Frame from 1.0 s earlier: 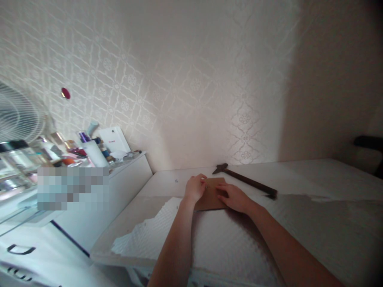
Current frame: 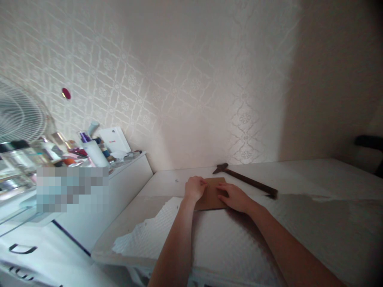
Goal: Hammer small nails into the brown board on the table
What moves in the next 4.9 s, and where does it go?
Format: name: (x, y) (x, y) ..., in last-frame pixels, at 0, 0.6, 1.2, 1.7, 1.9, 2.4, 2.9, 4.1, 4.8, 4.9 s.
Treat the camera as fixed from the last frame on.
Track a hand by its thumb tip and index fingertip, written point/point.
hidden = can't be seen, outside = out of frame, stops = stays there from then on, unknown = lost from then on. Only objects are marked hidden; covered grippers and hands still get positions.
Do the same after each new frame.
dark hammer: (242, 179) (242, 179) (242, 179) (238, 178) (236, 177) (231, 171) (217, 175) stops
brown board: (211, 195) (211, 195) (211, 195) (214, 194) (214, 194) (214, 190) (209, 183) stops
left hand: (205, 184)/(206, 185) (205, 184)/(205, 185) (201, 182)/(202, 182) (211, 199)/(201, 190) (213, 204)/(204, 192) (213, 195)/(199, 181) (205, 185)/(192, 185) stops
right hand: (220, 197)/(215, 188) (219, 197)/(215, 188) (234, 185)/(233, 177) (252, 183)/(251, 182) (248, 184)/(247, 182) (242, 178)/(239, 176) (229, 181)/(223, 177) stops

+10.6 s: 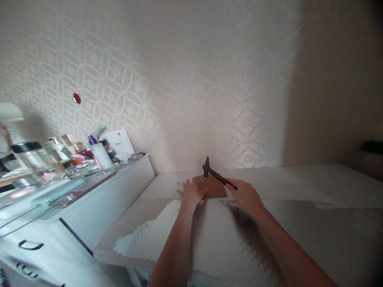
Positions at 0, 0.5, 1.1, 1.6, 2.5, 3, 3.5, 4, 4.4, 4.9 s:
left hand: (207, 189)/(195, 180) (212, 190)/(204, 181) stops

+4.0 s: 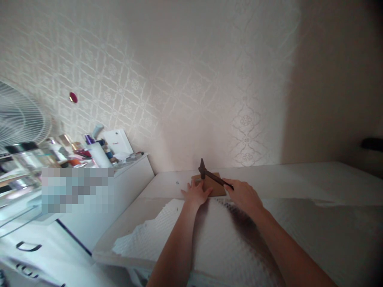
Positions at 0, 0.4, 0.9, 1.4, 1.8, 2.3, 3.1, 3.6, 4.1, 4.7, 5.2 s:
dark hammer: (214, 177) (214, 176) (213, 177) (215, 174) (227, 172) (233, 178) (233, 187) stops
brown board: (210, 186) (210, 186) (210, 186) (210, 186) (209, 185) (214, 191) (211, 192) (210, 192) (210, 192) (209, 195) (209, 195)
small metal nail: (177, 183) (177, 183) (177, 183) (177, 183) (177, 183) (177, 183) hidden hidden hidden (206, 182) hidden
left hand: (213, 187)/(203, 181) (212, 188)/(203, 181) (213, 187)/(203, 181) (212, 188)/(203, 182) (212, 193)/(198, 188) (215, 199)/(203, 196) (191, 183)/(184, 181) (186, 187)/(188, 186) (185, 185)/(189, 184) (207, 183)/(209, 180) (206, 181)/(208, 182)
right hand: (227, 186)/(222, 179) (227, 185)/(222, 179) (227, 185)/(222, 179) (227, 183)/(223, 177) (237, 182)/(238, 175) (245, 184)/(244, 181) (227, 191)/(226, 184) (223, 195)/(220, 187) (219, 200)/(216, 191) (215, 204)/(212, 194) (215, 203)/(212, 195)

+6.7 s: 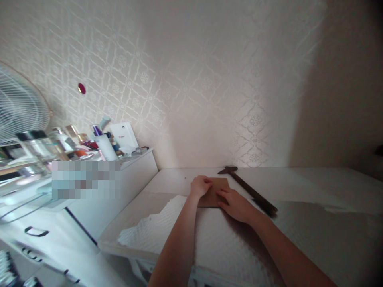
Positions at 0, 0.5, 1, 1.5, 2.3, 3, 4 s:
dark hammer: (246, 187) (246, 187) (241, 183) (236, 186) (231, 165) (222, 172) (222, 175)
brown board: (214, 194) (214, 194) (216, 193) (215, 192) (211, 186) (204, 179) (203, 178)
left hand: (211, 184)/(211, 183) (210, 187)/(211, 182) (217, 197)/(201, 185) (216, 198)/(204, 185) (233, 201)/(222, 195) (206, 191)/(209, 182) (206, 190)/(209, 183)
right hand: (219, 203)/(215, 195) (236, 190)/(234, 180) (251, 193)/(251, 185) (233, 190)/(230, 188) (232, 183)/(230, 170) (231, 193)/(223, 176) (233, 196)/(221, 179)

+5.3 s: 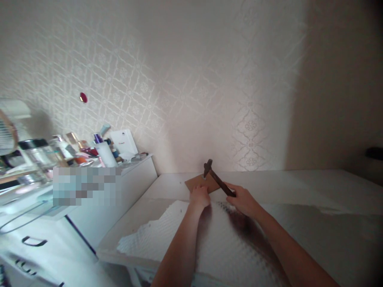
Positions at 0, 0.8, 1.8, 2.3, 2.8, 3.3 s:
brown board: (202, 183) (202, 183) (202, 183) (202, 183) (201, 183) (210, 185)
left hand: (205, 195)/(208, 187) (205, 195)/(208, 188) (205, 195)/(208, 187) (206, 195)/(209, 188) (205, 195)/(208, 187) (201, 186)/(201, 184)
right hand: (231, 200)/(220, 182) (230, 199)/(220, 183) (230, 199)/(220, 183) (230, 200)/(219, 183) (229, 200)/(219, 183) (234, 192)/(230, 180)

